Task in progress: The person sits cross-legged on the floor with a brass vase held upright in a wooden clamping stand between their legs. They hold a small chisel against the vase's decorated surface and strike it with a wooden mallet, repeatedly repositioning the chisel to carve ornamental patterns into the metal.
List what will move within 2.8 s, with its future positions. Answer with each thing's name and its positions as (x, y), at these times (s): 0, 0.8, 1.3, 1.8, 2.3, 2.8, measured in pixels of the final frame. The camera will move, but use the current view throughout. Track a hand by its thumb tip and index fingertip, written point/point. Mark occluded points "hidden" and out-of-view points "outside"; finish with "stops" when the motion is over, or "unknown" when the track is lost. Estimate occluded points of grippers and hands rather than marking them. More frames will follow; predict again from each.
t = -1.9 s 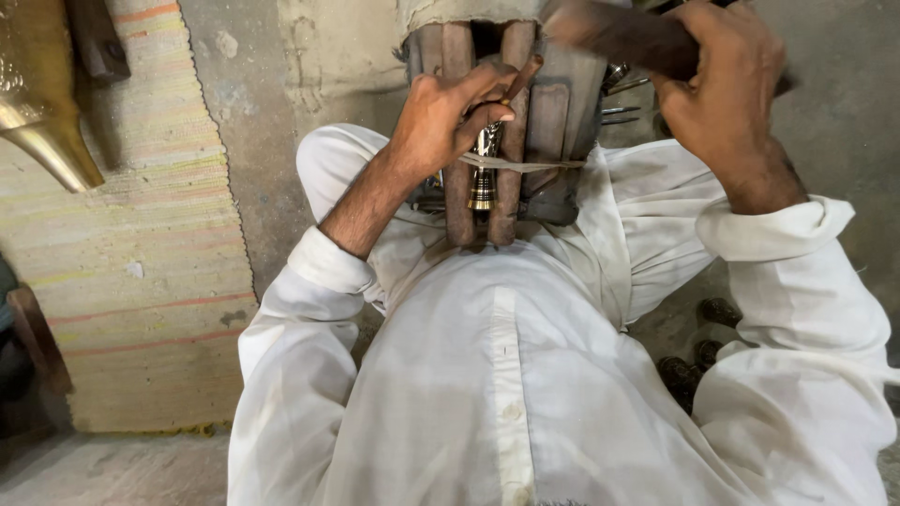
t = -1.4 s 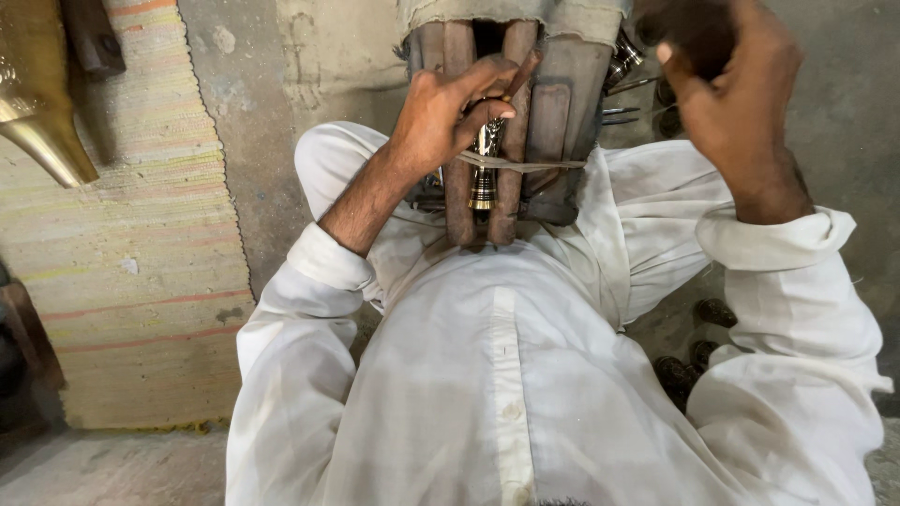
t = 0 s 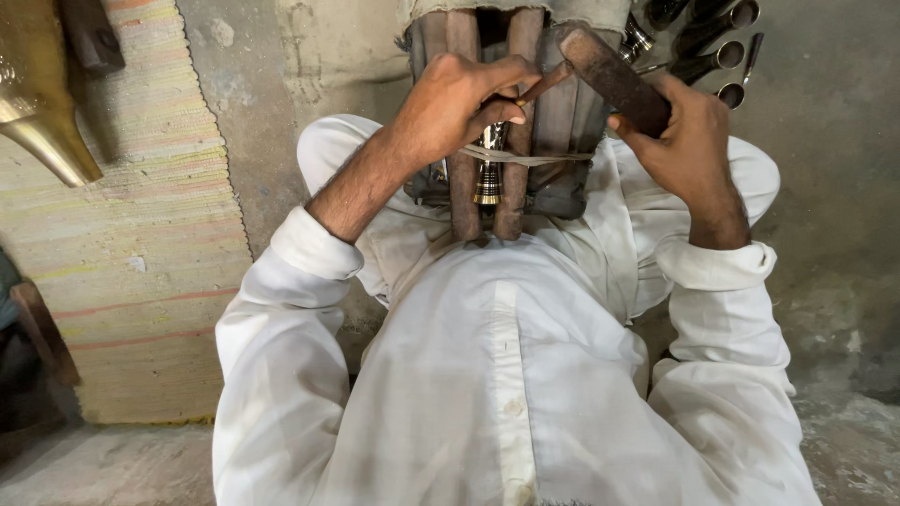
small chisel: (536, 90) (543, 93) (417, 27) (373, 98) (384, 91) (380, 94)
dark wooden mallet stick: (633, 96) (663, 97) (681, 121) (613, 200) (613, 196) (610, 191)
left hand: (526, 118)/(534, 74) (529, 116)/(545, 73) (440, 62)/(430, 30) (385, 98)/(376, 83) (398, 92)/(392, 76) (394, 90)/(386, 77)
right hand: (611, 121)/(636, 93) (660, 129)/(675, 107) (631, 151)/(646, 139) (591, 181)/(602, 164) (595, 174)/(605, 154) (596, 175)/(604, 150)

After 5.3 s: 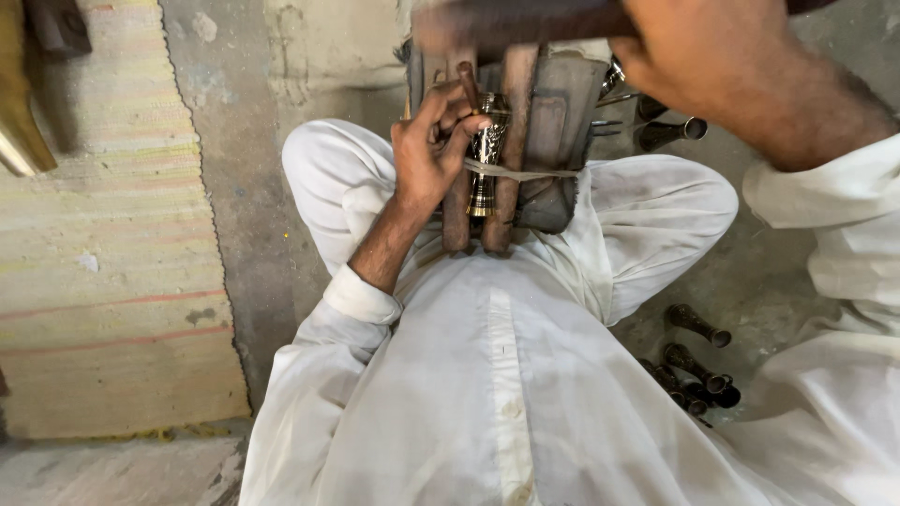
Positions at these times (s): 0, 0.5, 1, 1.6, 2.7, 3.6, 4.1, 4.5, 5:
small chisel: (471, 93) (473, 93) (478, 99) (510, 111) (507, 111) (498, 112) (513, 131) stops
dark wooden mallet stick: hidden hidden (629, 26) (640, 98) (655, 90) (656, 112) (676, 123) (663, 110) (697, 97)
left hand: (481, 116)/(462, 79) (478, 118)/(465, 80) (486, 124)/(469, 87) (501, 138)/(505, 99) (497, 135)/(504, 92) (494, 137)/(499, 98) (504, 150)/(513, 115) stops

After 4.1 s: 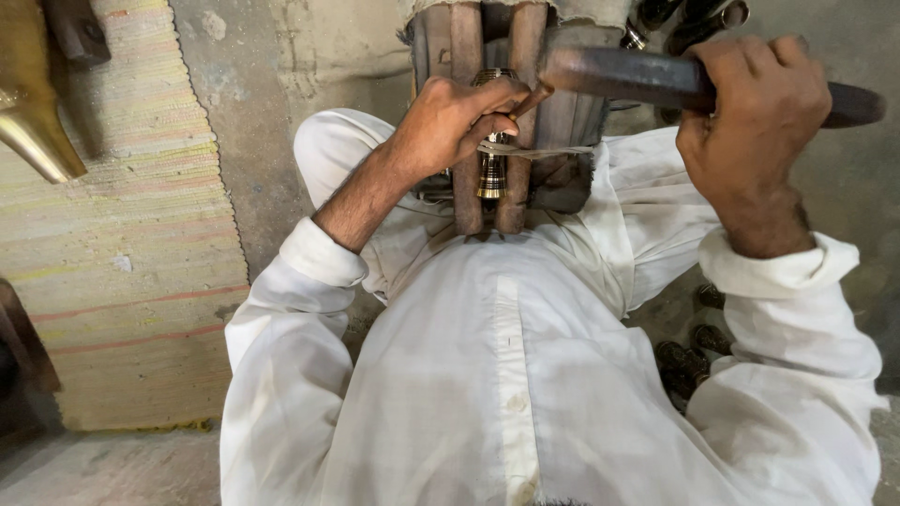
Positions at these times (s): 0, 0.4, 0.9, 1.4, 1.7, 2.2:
small chisel: (525, 105) (527, 101) (526, 104) (524, 110) (519, 112) (479, 67)
dark wooden mallet stick: (703, 86) (688, 72) (726, 54) (696, 85) (704, 90) (610, 140)
left hand: (516, 127)/(524, 89) (517, 126)/(522, 87) (516, 126)/(523, 86) (504, 122)/(522, 90) (500, 126)/(515, 96) (482, 92)/(476, 50)
right hand: (702, 92)/(706, 71) (694, 95)/(697, 73) (677, 86)/(693, 61) (709, 103)/(704, 74) (707, 97)/(705, 72) (581, 173)/(592, 153)

